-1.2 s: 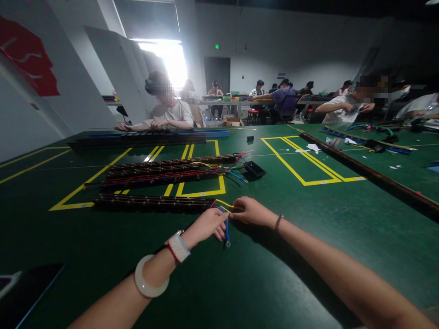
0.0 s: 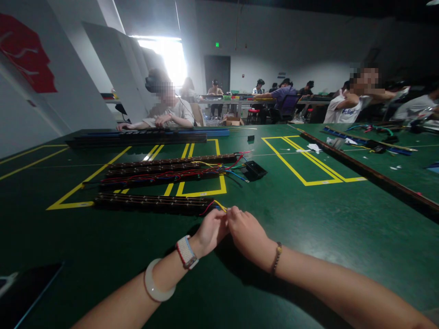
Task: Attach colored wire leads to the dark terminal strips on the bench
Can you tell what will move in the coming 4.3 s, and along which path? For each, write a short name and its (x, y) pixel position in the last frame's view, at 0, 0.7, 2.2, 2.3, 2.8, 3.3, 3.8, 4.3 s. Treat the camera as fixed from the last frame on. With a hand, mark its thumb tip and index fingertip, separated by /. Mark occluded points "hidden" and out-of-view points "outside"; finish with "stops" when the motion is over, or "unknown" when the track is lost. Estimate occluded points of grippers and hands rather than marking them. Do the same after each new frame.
blue wire lead with ring terminal: hidden (233, 239) (221, 231) (222, 231) (223, 226) (225, 230) (225, 221) (222, 211)
yellow wire lead: (222, 207) (223, 213) (234, 193) (234, 193) (234, 193) (234, 193) (230, 194) (231, 197)
green-yellow wire lead: hidden (229, 220) (225, 230) (225, 230) (204, 193) (190, 196) (197, 197) (197, 197)
left hand: (227, 214)/(239, 214) (229, 213)/(234, 214) (228, 208)/(234, 211) (228, 208)/(232, 210) (231, 212)/(235, 207) (226, 213)/(231, 201) (230, 211)/(233, 211) (228, 214)/(221, 223)
right hand: (232, 225)/(228, 218) (232, 230)/(239, 224) (233, 224)/(224, 221) (231, 226)/(224, 223) (209, 198)/(209, 197) (194, 201)/(197, 202) (239, 198)/(238, 194) (242, 202)/(240, 201)

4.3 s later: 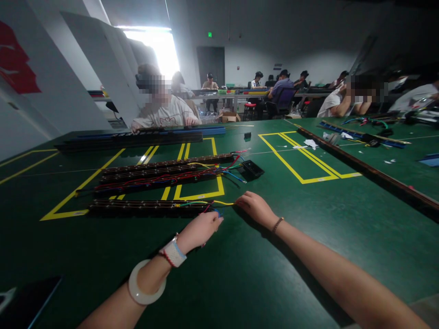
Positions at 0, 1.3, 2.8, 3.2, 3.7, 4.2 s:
blue wire lead with ring terminal: (219, 216) (218, 234) hidden (223, 235) (222, 235) (214, 236)
yellow wire lead: (227, 204) (229, 206) (213, 212) (216, 216) (217, 216) (224, 201)
green-yellow wire lead: (194, 204) (203, 214) hidden (222, 220) (224, 219) (216, 226)
left hand: (225, 219)/(218, 229) (214, 211)/(212, 219) (223, 213)/(226, 215) (222, 213)/(226, 215) (224, 213)/(229, 215) (221, 209)/(224, 218)
right hand: (239, 205)/(237, 204) (238, 207)/(236, 205) (225, 232)/(221, 223) (228, 233)/(230, 225) (236, 227)/(230, 222) (241, 197)/(240, 194)

